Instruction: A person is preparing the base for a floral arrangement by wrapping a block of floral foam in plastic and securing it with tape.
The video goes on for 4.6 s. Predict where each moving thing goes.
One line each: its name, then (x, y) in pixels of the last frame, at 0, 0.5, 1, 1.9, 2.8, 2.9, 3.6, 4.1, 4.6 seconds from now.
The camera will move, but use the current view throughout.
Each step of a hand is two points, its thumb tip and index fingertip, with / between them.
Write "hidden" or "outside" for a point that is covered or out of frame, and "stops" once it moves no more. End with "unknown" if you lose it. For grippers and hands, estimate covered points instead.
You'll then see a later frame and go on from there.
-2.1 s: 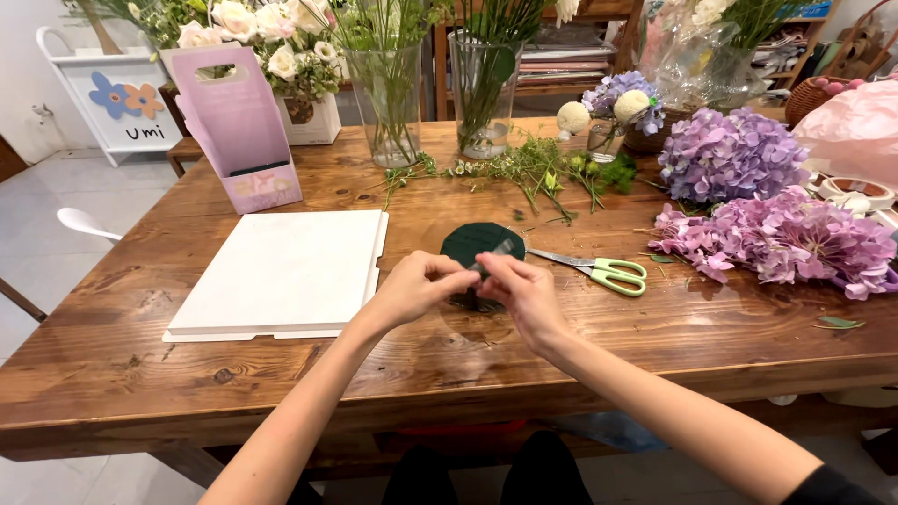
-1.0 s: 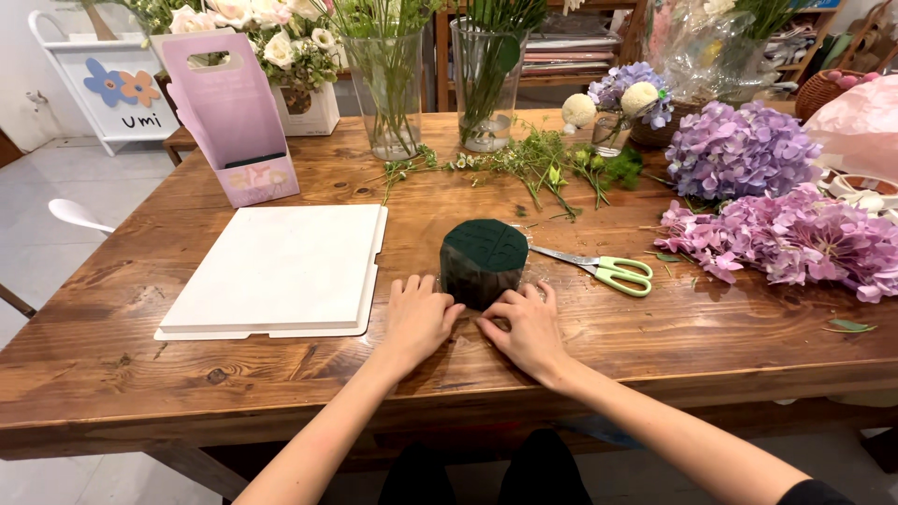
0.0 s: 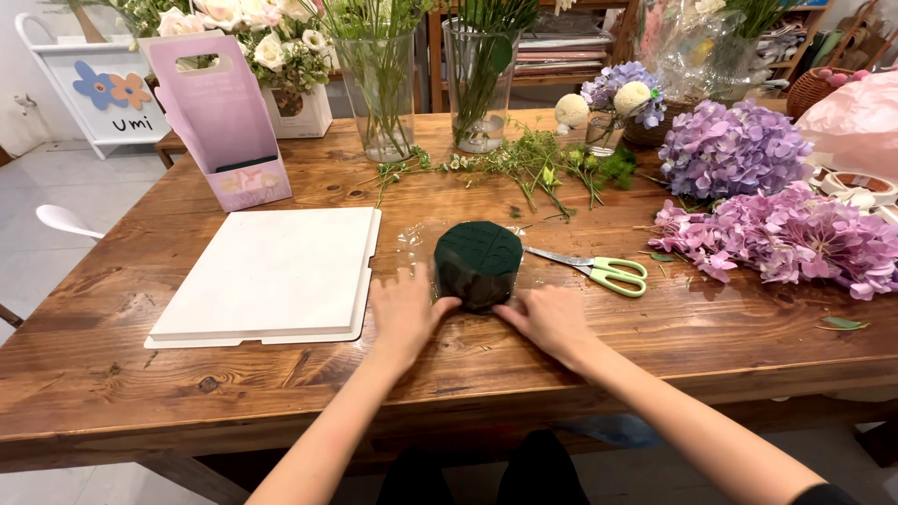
small yellow tape roll: hidden (427, 303) (427, 303) (427, 303) (427, 303) (427, 303) (427, 303) (422, 303) (398, 304)
left hand: (456, 302)/(420, 277) (440, 292)/(403, 250) (444, 283)/(419, 222) (466, 228)/(465, 229) (435, 205)/(435, 212) (435, 206)/(435, 213) (397, 194)/(422, 206) (440, 317)/(424, 299) (409, 320)/(392, 311)
right hand: (502, 311)/(524, 317) (484, 322)/(535, 274) (461, 297)/(540, 214) (463, 285)/(473, 190) (456, 279)/(450, 236) (458, 279)/(449, 236) (461, 268)/(441, 240) stops

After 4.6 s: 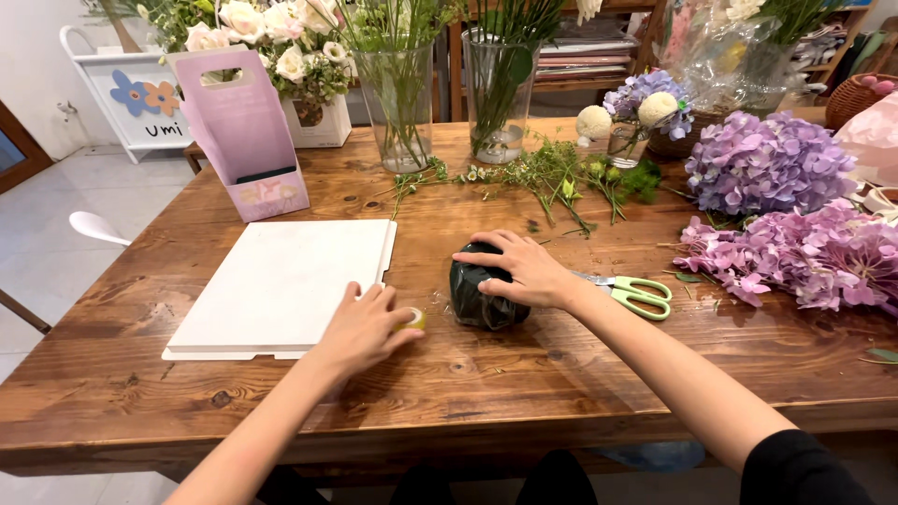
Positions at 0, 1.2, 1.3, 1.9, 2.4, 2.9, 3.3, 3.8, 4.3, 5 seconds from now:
dark green floral foam block: (488, 285) (489, 283) (489, 285) (510, 286) (510, 286) (527, 285) (525, 291) stops
clear plastic wrap sheet: (487, 307) (487, 304) (487, 306) (501, 315) (513, 318) (522, 318) (513, 314) (521, 319) stops
small yellow tape roll: (411, 321) hidden hidden hidden hidden hidden (477, 337) stops
left hand: (423, 334)/(406, 324) (469, 245)/(464, 250) (476, 244)/(472, 251) (462, 273)/(458, 279) (469, 307)/(462, 287) (512, 331)/(495, 308) (474, 268)/(465, 260) (484, 284)/(461, 243) (484, 248)/(480, 239) (473, 300)/(466, 257)
right hand: (481, 287)/(460, 259) (483, 290)/(458, 262) (483, 293)/(459, 263) (533, 311)/(494, 225) (517, 362)/(589, 238) (521, 329)/(530, 203) (505, 306)/(513, 223) (494, 299)/(498, 231) (491, 305)/(485, 257) (491, 299)/(492, 271)

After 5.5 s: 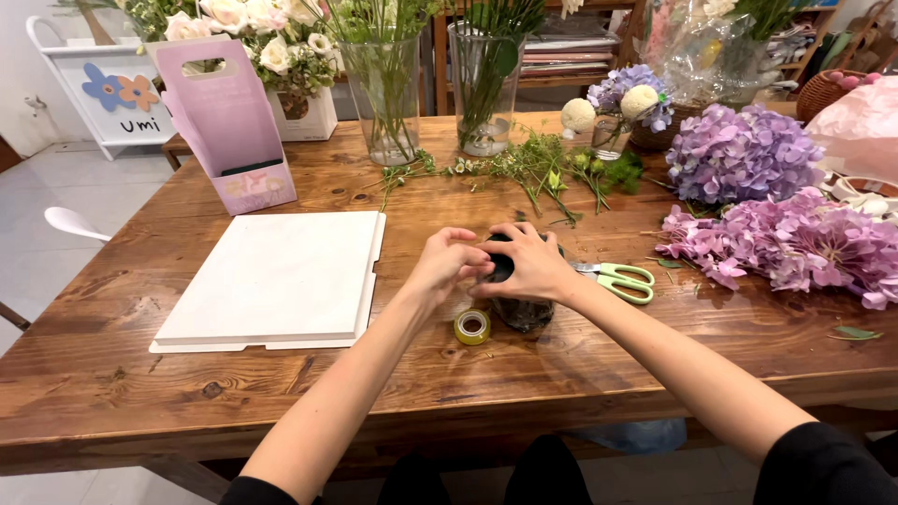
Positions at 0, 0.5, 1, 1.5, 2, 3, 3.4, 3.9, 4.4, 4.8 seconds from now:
clear plastic wrap sheet: (515, 309) (520, 309) (525, 311) (525, 313) (525, 316) (520, 305) (511, 297) (497, 291) stops
small yellow tape roll: (471, 327) (472, 327) (439, 300) (455, 260) (463, 272) (482, 300) (487, 316) stops
left hand: (484, 257)/(471, 236) (493, 348)/(466, 329) (451, 320)/(434, 307) (469, 284)/(452, 269) (491, 265)/(486, 253) (478, 308)/(475, 291) (449, 311)/(454, 292) (461, 255)/(459, 269) (467, 251)/(464, 258) (468, 264)/(465, 254)
right hand: (471, 297)/(477, 256) (480, 285)/(476, 258) (496, 297)/(482, 268) (500, 301)/(481, 271) (508, 307)/(485, 278) (579, 228)/(558, 222) (526, 275)/(535, 187) (501, 299)/(476, 244) (490, 305)/(450, 241) (485, 288)/(454, 243)

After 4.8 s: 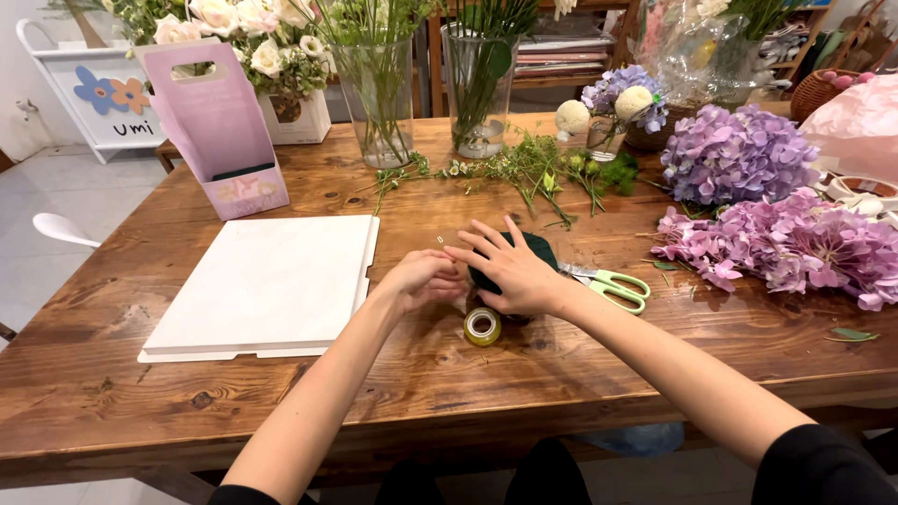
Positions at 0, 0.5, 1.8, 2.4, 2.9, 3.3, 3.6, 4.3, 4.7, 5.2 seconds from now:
small yellow tape roll: (481, 327) (481, 327) (474, 330) (440, 268) (429, 291) (433, 292) (443, 307) (439, 317) stops
left hand: (463, 270)/(460, 259) (455, 277)/(444, 257) (481, 346)/(467, 335) (452, 290)/(437, 275) (441, 311)/(429, 296) (446, 313)/(433, 299) (461, 328)/(445, 313) (458, 329)/(439, 320) stops
right hand: (480, 295)/(449, 250) (475, 311)/(447, 255) (485, 293)/(479, 283) (479, 287)/(481, 285) (483, 293)/(469, 282) (454, 296)/(473, 288) (462, 289)/(478, 287) (445, 298)/(476, 286) (452, 290)/(431, 276) (473, 307)/(468, 290)

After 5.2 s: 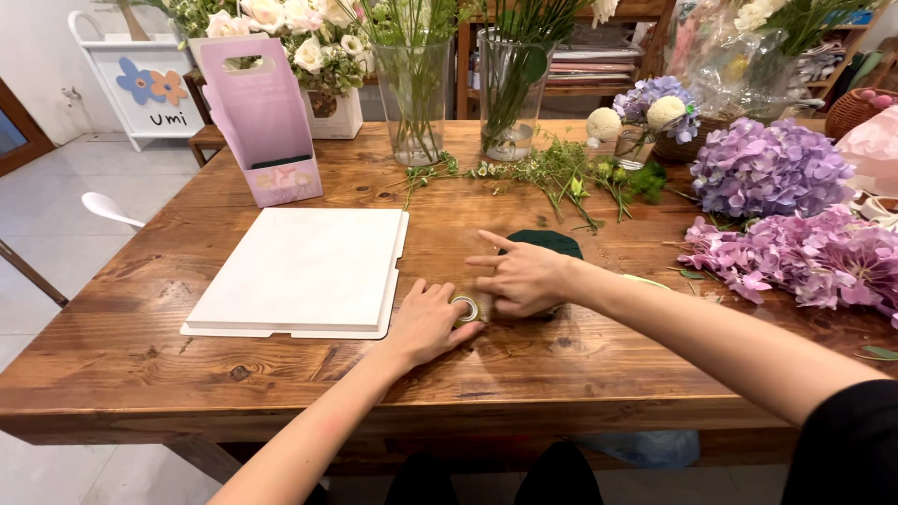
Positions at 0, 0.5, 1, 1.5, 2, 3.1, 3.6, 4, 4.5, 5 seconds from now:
clear plastic wrap sheet: (529, 302) (530, 303) (529, 304) (537, 300) (539, 292) (544, 298) (554, 301) (549, 299) stops
small yellow tape roll: (464, 309) (464, 304) (465, 298) (471, 261) (482, 239) (494, 272) (491, 279) (486, 281) (485, 276) (483, 263)
left hand: (479, 325)/(460, 315) (477, 319)/(462, 311) (479, 314)/(465, 305) (485, 277)/(473, 271) (485, 258)/(482, 247) (502, 299)/(491, 277) (504, 300)/(485, 284) (491, 298)/(483, 287) (492, 293)/(488, 281) (497, 284)/(486, 269)
right hand: (498, 304)/(493, 288) (508, 310)/(513, 299) (504, 299)/(508, 285) (505, 298)/(507, 284) (487, 244)/(497, 210) (562, 319)/(511, 272) (493, 302)/(488, 235) (492, 273)/(508, 198) (503, 261)/(509, 261) (501, 273)/(510, 271)

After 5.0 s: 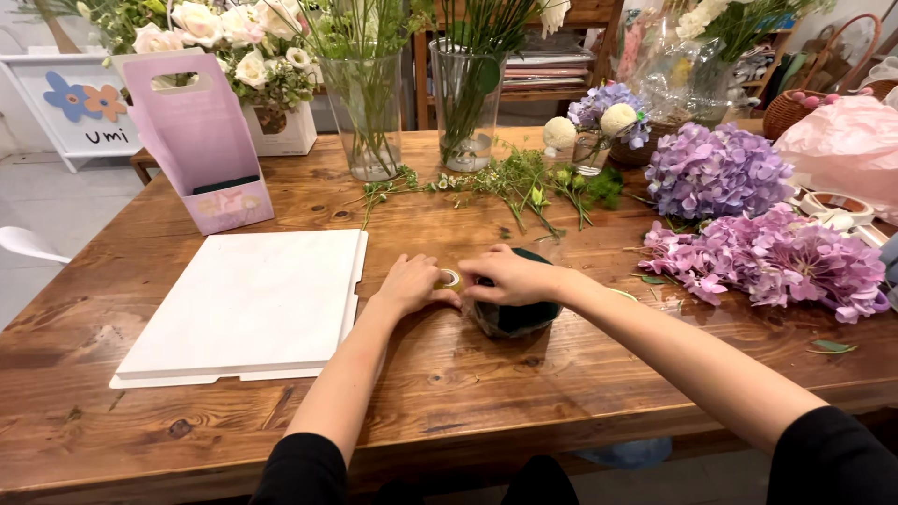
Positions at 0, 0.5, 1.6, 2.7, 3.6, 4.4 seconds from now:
clear plastic wrap sheet: (511, 318) (520, 316) (520, 316) (509, 316) (514, 320) (530, 321)
small yellow tape roll: (448, 281) (468, 270) (487, 327) (447, 323) (457, 292) (484, 325)
left hand: (463, 302)/(451, 286) (459, 277)/(458, 273) (499, 343)/(481, 328) (462, 340)/(446, 334) (473, 309)/(462, 289) (486, 347)/(465, 330)
right hand: (465, 294)/(475, 291) (497, 250)/(485, 236) (497, 261)/(500, 198) (466, 290)/(482, 255) (479, 300)/(482, 258) (466, 317)/(462, 243)

